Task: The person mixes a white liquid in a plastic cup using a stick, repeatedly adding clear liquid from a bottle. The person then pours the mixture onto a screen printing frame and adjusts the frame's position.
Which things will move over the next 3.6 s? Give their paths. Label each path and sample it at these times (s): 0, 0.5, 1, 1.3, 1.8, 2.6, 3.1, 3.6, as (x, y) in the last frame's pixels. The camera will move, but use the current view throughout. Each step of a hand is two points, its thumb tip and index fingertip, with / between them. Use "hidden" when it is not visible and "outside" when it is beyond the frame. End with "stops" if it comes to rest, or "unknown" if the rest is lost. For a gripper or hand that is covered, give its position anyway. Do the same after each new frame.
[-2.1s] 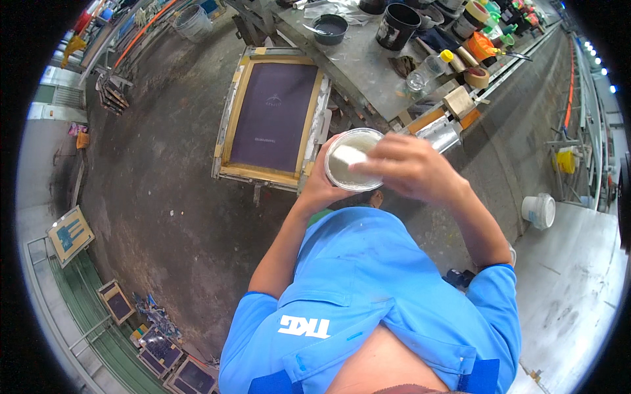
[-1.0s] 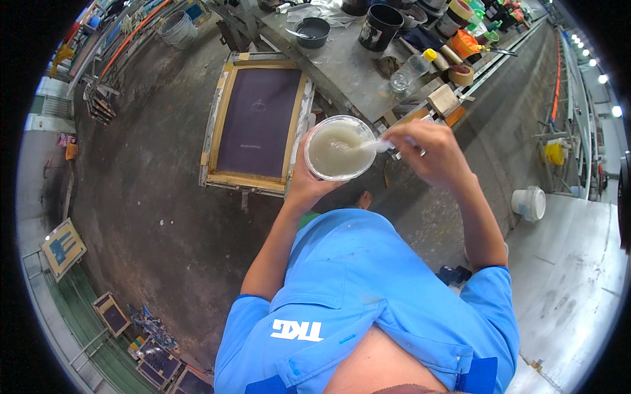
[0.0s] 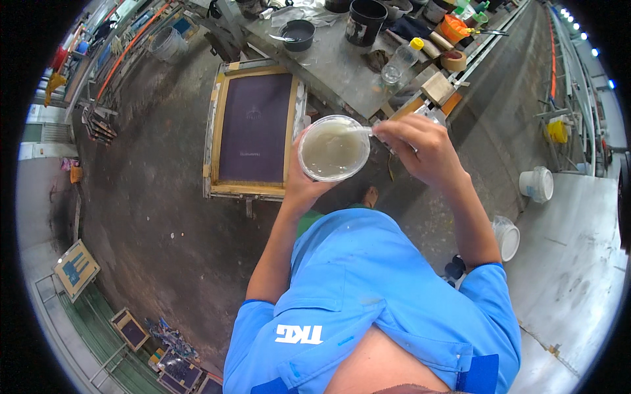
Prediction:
clear plastic cup: (334, 149) (333, 146) (332, 152) (331, 153) (330, 160) (338, 166) (336, 164) (337, 153)
white stirring stick: (359, 131) (354, 160) (364, 162) (341, 173) (352, 180) (343, 192) (361, 174) (361, 157)
left hand: (345, 180)/(311, 127) (345, 178)/(309, 127) (343, 183)/(309, 130) (344, 185)/(311, 130) (341, 191)/(309, 133) (344, 199)/(324, 139) (340, 199)/(322, 137) (345, 188)/(322, 131)
right hand: (387, 137)/(379, 128) (371, 169)/(365, 156) (398, 174)/(381, 166) (373, 191)/(355, 182) (377, 197)/(360, 188) (374, 206)/(354, 203) (389, 183)/(372, 179) (379, 158)/(371, 150)

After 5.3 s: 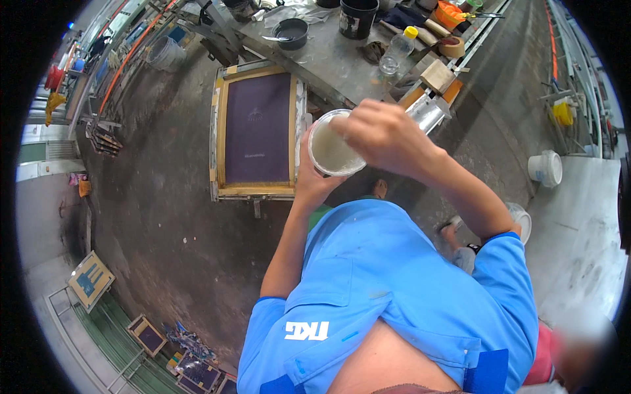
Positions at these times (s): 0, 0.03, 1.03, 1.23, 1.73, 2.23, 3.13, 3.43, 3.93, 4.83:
clear plastic cup: (338, 145) (339, 145) (342, 159) (341, 150) (348, 157) (351, 154) (318, 156) (316, 138) (348, 139) (347, 140)
white stirring stick: hidden hidden hidden (355, 146) hidden hidden (309, 134) (306, 115) (347, 115) (347, 115)
clear bottle with yellow cap: (397, 52) (397, 52) (397, 52) (397, 52) (397, 52) (397, 52) (391, 50) (376, 77) (417, 117) (420, 113)
left hand: (352, 172)/(313, 122) (352, 173)/(314, 123) (349, 190)/(332, 135) (352, 185)/(332, 130) (358, 183)/(339, 133) (361, 187)/(339, 136) (340, 186)/(307, 136) (338, 166)/(305, 122) (359, 168)/(328, 121) (361, 169)/(328, 120)
right hand: (353, 134)/(347, 124) (349, 148)/(340, 139) (370, 145)/(358, 140) (369, 151)/(365, 147) (366, 137)/(360, 132) (371, 133)/(366, 129) (383, 52)/(394, 41) (385, 100)/(377, 67) (420, 133)/(416, 111) (427, 119)/(422, 103)

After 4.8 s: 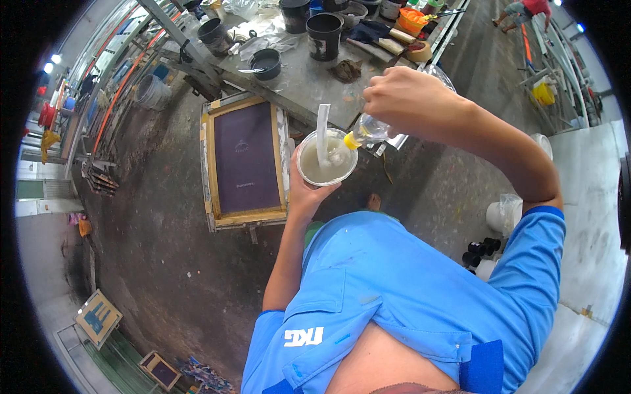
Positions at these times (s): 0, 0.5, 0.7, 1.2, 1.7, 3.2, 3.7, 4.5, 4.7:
clear plastic cup: (326, 158) (307, 137) (296, 148) (317, 166) (328, 162) (312, 159) (310, 162) (302, 159) (308, 162)
white stirring stick: (322, 134) (301, 111) (288, 125) (313, 144) (339, 167) (334, 150) (325, 158) (321, 149) (301, 140)
clear bottle with yellow cap: (385, 120) (368, 96) (346, 72) (351, 75) stops
left hand: (342, 183)/(306, 141) (326, 165)/(287, 127) (318, 174)/(277, 137) (335, 193)/(302, 152) (342, 191)/(317, 149) (329, 186)/(300, 147) (328, 187)/(297, 148) (323, 181)/(288, 148) (326, 185)/(289, 152)
right hand: (396, 125)/(389, 111) (371, 112)/(359, 83) (342, 83)/(350, 65) (335, 102)/(332, 94) (346, 168)/(333, 159) (333, 144)/(326, 138) (327, 150)/(320, 142) (324, 140)/(317, 134) (327, 131)/(318, 126)

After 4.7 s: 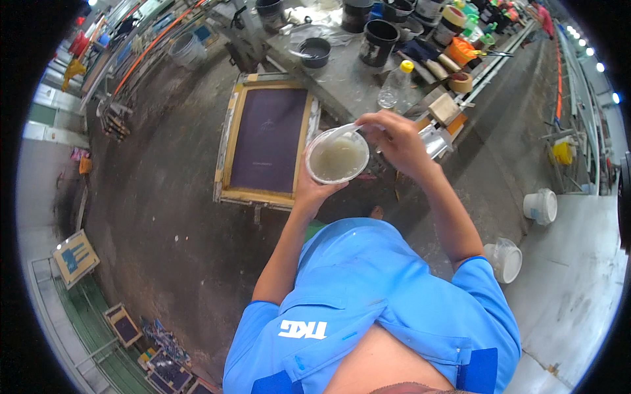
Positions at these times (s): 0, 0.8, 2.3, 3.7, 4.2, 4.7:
clear plastic cup: (337, 156) (338, 159) (343, 160) (342, 158) (345, 160) (344, 171)
white stirring stick: (341, 132) (348, 130) (354, 159) (359, 129) (349, 143) (348, 150)
left hand: (349, 182)/(320, 141) (351, 186)/(320, 142) (354, 187)/(323, 142) (354, 185)/(323, 139) (355, 188)/(327, 143) (348, 200)/(329, 148)
right hand: (367, 131)/(361, 123) (374, 129)/(367, 121) (372, 152)/(366, 143) (384, 139)/(379, 128) (369, 163)/(357, 151) (373, 170)/(355, 161)

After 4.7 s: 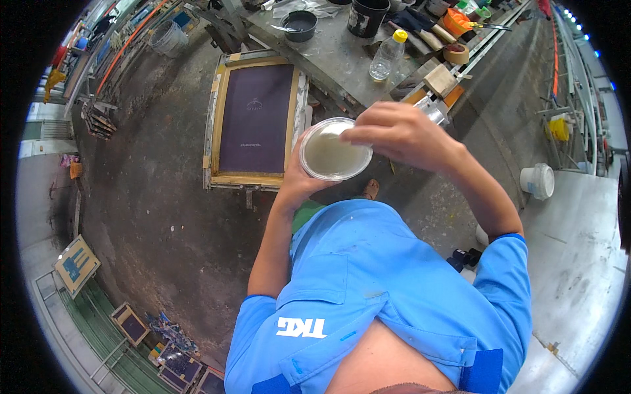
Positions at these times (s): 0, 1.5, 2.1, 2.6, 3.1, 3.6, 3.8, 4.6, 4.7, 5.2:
clear plastic cup: (335, 150) (328, 146) (335, 150) (333, 145) (333, 144) (333, 151) (342, 154) (360, 143) (356, 141) (353, 141)
white stirring stick: (338, 129) (347, 151) (336, 127) (328, 144) (336, 166) (354, 164) (349, 149) (366, 128) (378, 114) (363, 146)
left hand: (341, 181)/(317, 127) (338, 178)/(314, 123) (342, 180)/(316, 126) (342, 177)/(317, 124) (340, 176)/(315, 120) (339, 184)/(319, 125) (343, 187)/(329, 125) (364, 175)/(343, 117) (363, 173)/(340, 116) (361, 174)/(337, 118)
right hand: (366, 150)/(346, 141) (375, 150)/(355, 143) (359, 140)/(344, 129) (359, 158)/(342, 151) (367, 176)/(348, 170) (382, 172)/(360, 168) (387, 160)/(364, 156) (393, 126)/(387, 115) (398, 121)/(393, 111) (389, 140)/(378, 131)

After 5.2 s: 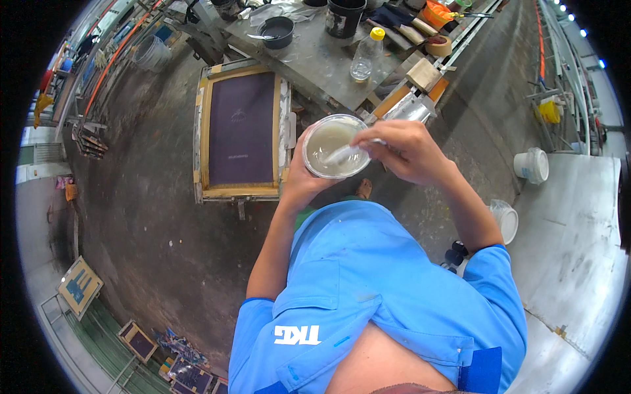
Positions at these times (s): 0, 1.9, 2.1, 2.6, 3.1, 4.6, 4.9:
clear plastic cup: (336, 147) (310, 145) (312, 145) (310, 144) (296, 140) (319, 147) (310, 145)
white stirring stick: (344, 153) (291, 119) (293, 117) (290, 116) (274, 114) (322, 144) (331, 132)
clear bottle with yellow cap: (367, 55) (353, 108) (357, 108) (370, 119) (371, 64) (367, 61) (367, 61)
left hand: (347, 179)/(319, 124) (324, 174)/(289, 130) (326, 175)/(289, 130) (324, 174)/(288, 129) (313, 170)/(275, 129) (331, 177)/(298, 131) (329, 176)/(295, 129)
right hand: (370, 143)/(358, 136) (375, 124)/(359, 97) (377, 122)/(361, 95) (391, 136)/(370, 101) (365, 76)/(369, 53) (342, 137)/(334, 131) (350, 128)/(343, 119)

